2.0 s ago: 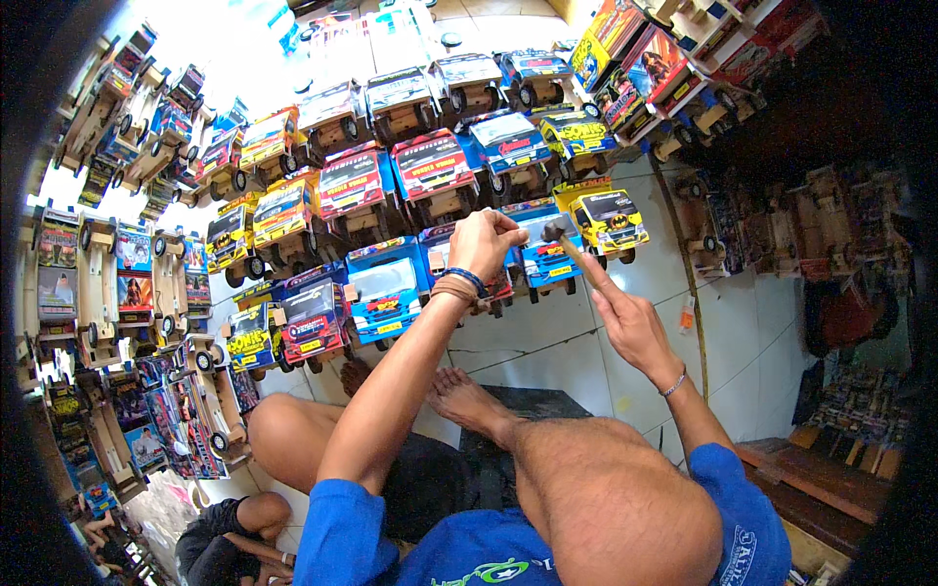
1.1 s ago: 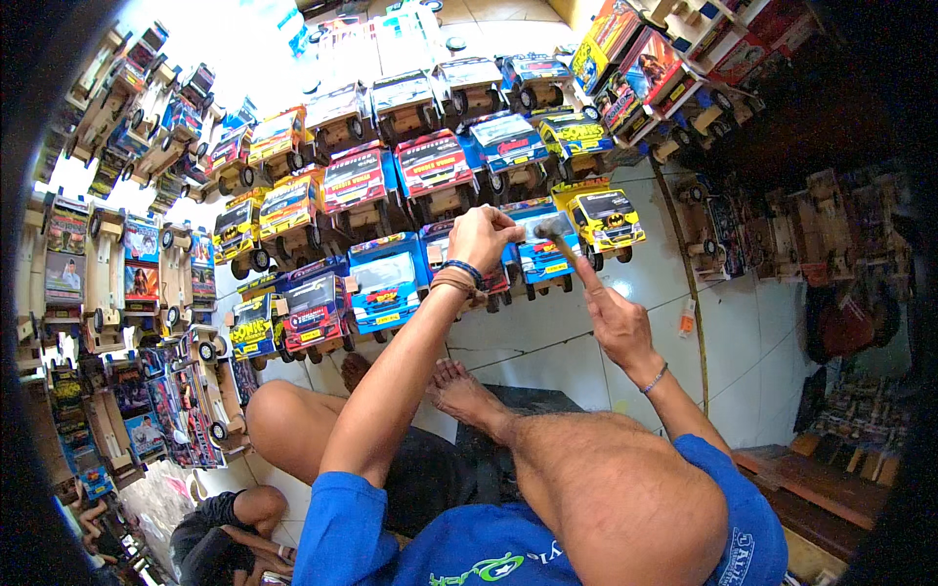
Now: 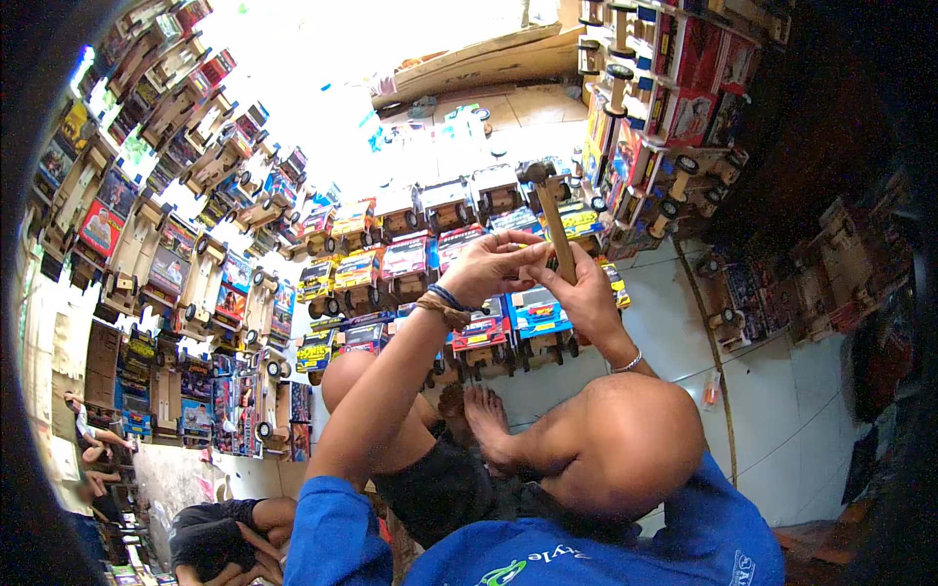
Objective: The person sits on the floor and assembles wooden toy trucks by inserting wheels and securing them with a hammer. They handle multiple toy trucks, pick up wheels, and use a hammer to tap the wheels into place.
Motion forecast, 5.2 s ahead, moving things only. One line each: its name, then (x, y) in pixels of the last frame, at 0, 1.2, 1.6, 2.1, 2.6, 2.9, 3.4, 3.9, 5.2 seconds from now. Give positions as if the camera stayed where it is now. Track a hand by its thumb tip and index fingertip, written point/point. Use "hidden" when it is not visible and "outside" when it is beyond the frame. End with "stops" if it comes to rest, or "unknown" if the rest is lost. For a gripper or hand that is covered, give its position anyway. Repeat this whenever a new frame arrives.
wooden-handled hammer: (555, 227) (644, 274) (646, 304) (613, 303) (620, 295) (619, 298) (623, 293) (610, 272) (585, 230)
small wooden piece with nail: (548, 252) (586, 265) (580, 278) stops
left hand: (536, 247)/(537, 245) (586, 270)/(581, 273) (580, 285)/(568, 283) (583, 282)/(572, 281) (587, 283)/(576, 281) (587, 284)/(578, 281) (557, 257)/(554, 247) (561, 219)/(554, 215) (561, 218)/(557, 217)
right hand: (535, 270)/(546, 258) (629, 279)/(628, 285) (632, 314)/(629, 321) (620, 327)/(624, 296) (626, 332)/(628, 295) (628, 332)/(628, 298) (625, 322)/(632, 289) (609, 300)/(622, 273) (594, 249)/(595, 219)

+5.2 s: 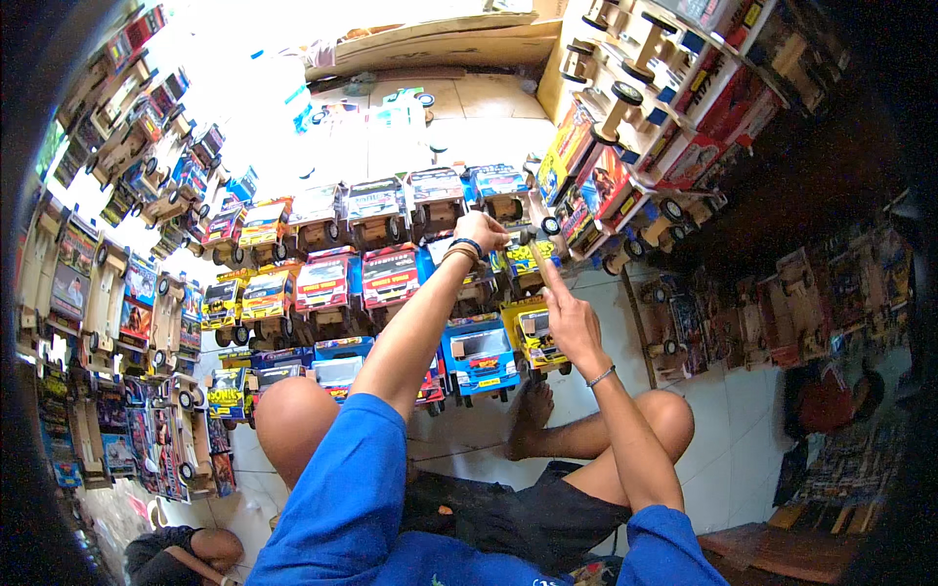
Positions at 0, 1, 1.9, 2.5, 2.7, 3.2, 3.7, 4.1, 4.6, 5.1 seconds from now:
wooden-handled hammer: (541, 267) (556, 244) (412, 350) (409, 354) (422, 353) (420, 356) (418, 360) (417, 363) (407, 355) (291, 368)
small wooden piece with nail: hidden hidden hidden hidden hidden hidden hidden hidden outside (233, 471)
left hand: (507, 239)/(502, 235) (507, 239)/(505, 237) (236, 444)/(230, 445) outside (343, 582)/(331, 582) (354, 574)/(345, 575) (349, 570)/(344, 570) outside outside (223, 480)/(217, 452)
right hand: (549, 290)/(554, 256) (557, 281)/(564, 245) (460, 366)/(428, 338) (437, 364)/(414, 341) (441, 360)/(420, 338) (439, 368)/(422, 347) (431, 378)/(415, 354) (436, 373)/(417, 350) (447, 366)/(427, 345) (333, 415)/(315, 381)

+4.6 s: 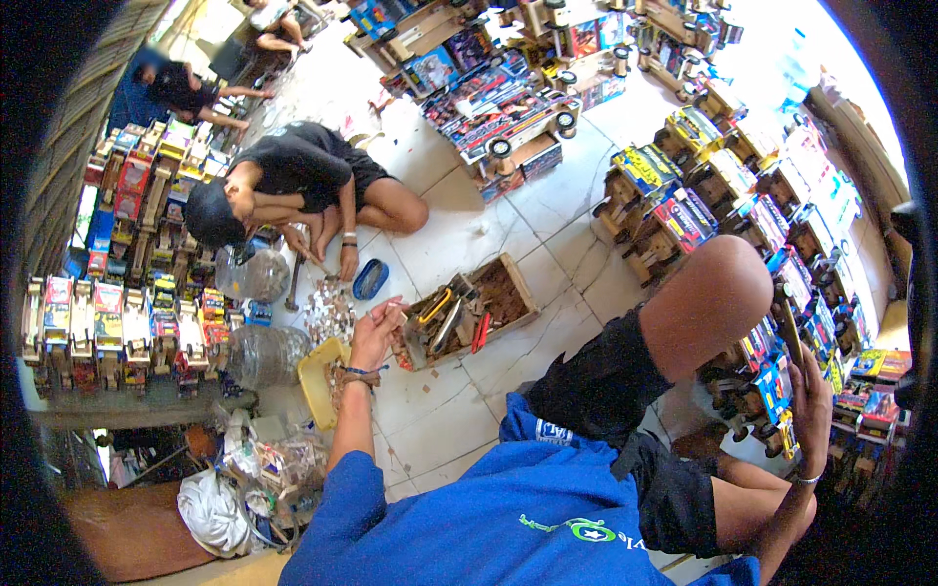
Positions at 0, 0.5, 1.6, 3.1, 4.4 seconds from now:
wooden-handled hammer: (790, 331) (808, 261) (704, 168) (711, 189) (674, 184)
small wooden piece with nail: (399, 309) (638, 212) (665, 190) (660, 186) hidden
left hand: (397, 312)/(401, 300) (629, 204)/(638, 186) (647, 185)/(656, 188) (661, 180)/(654, 180) (654, 182)/(653, 180)
right hand: (798, 367)/(802, 344) (796, 310)/(804, 283) (689, 180)/(686, 183) (700, 210)/(702, 216) (691, 231)/(691, 191)

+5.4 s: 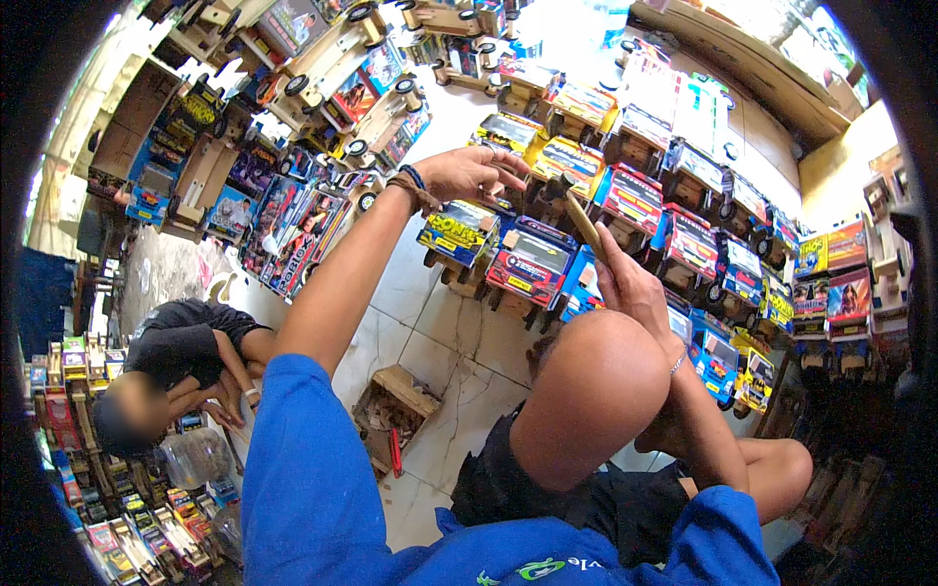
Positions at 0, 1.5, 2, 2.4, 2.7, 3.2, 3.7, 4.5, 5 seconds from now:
wooden-handled hammer: (585, 224) (596, 284) (581, 281) (584, 276) (583, 277) (582, 276) (577, 284) (594, 256) (582, 254)
left hand: (499, 190)/(527, 176) (561, 257)/(560, 256) (561, 258)/(566, 258) (559, 255)/(567, 258) (561, 257)/(567, 259) (564, 258)/(565, 258) (562, 259)/(565, 259) (500, 221)/(495, 220) (344, 488)/(342, 488)
right hand: (600, 270)/(604, 223) (616, 339)/(620, 291) (608, 329)/(603, 284) (607, 322)/(604, 278) (603, 324)/(601, 276) (601, 338)/(604, 283) (603, 342)/(605, 290) (612, 311)/(611, 256) (613, 296)/(620, 245)

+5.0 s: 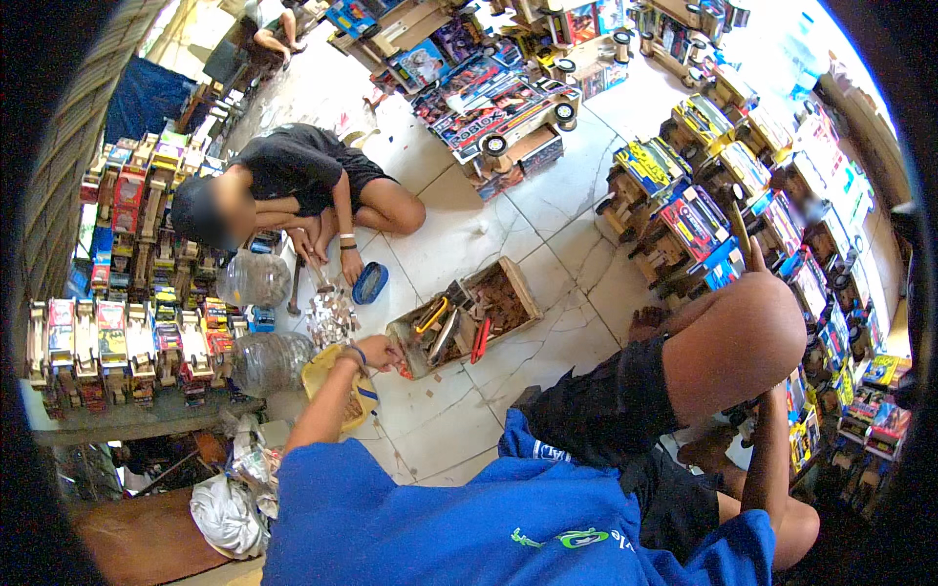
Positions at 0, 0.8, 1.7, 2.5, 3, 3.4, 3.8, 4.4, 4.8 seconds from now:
wooden-handled hammer: (742, 234) (755, 236) (754, 238) (786, 228) (867, 286) (850, 305) (802, 311) (754, 382) (721, 398)
small wooden piece with nail: hidden hidden hidden (384, 307) (828, 329) (808, 315) (780, 300) (745, 301) (743, 297)
left hand: (403, 356)/(399, 357) (432, 342)/(429, 330) (422, 349)/(424, 337) (371, 313)/(375, 306) (821, 295)/(822, 295) (802, 304)/(802, 309) (779, 299)/(778, 302) (748, 303)/(742, 293) (746, 298)/(742, 290)
right hand: (750, 283)/(772, 242) (771, 287)/(791, 254) (771, 286)/(788, 254) (785, 270)/(802, 240) (834, 351)/(839, 306) (827, 328)/(818, 326) (791, 301)/(780, 305) (741, 383)/(729, 398) (705, 410)/(701, 413)

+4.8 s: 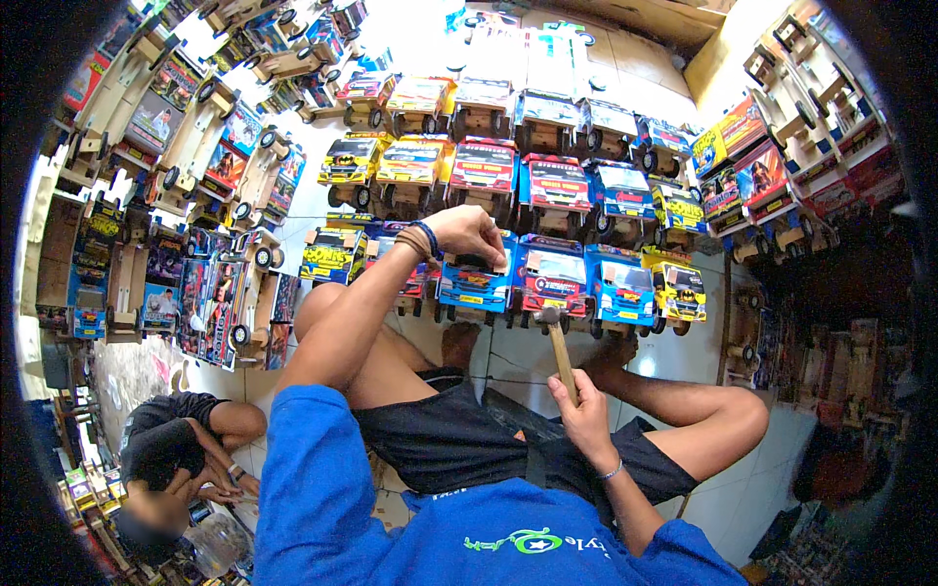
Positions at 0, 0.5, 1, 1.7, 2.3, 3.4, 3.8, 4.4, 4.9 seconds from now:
wooden-handled hammer: (561, 356) (555, 355) (551, 352) (530, 306) (519, 298) (585, 324) (592, 357) stops
left hand: (502, 265)/(496, 258) (509, 268)/(503, 260) (509, 265)/(502, 258) (506, 262)/(503, 257) (505, 262)/(504, 255) (498, 225)/(513, 207) (550, 252)/(538, 230) (572, 257)/(569, 251) (581, 268)/(574, 264)
right hand: (553, 382)/(558, 380) (549, 383)/(553, 377) (547, 382)/(548, 372) (540, 344)/(547, 303) (537, 344)/(539, 302) (582, 361)/(600, 324) (587, 391)/(608, 358) stops

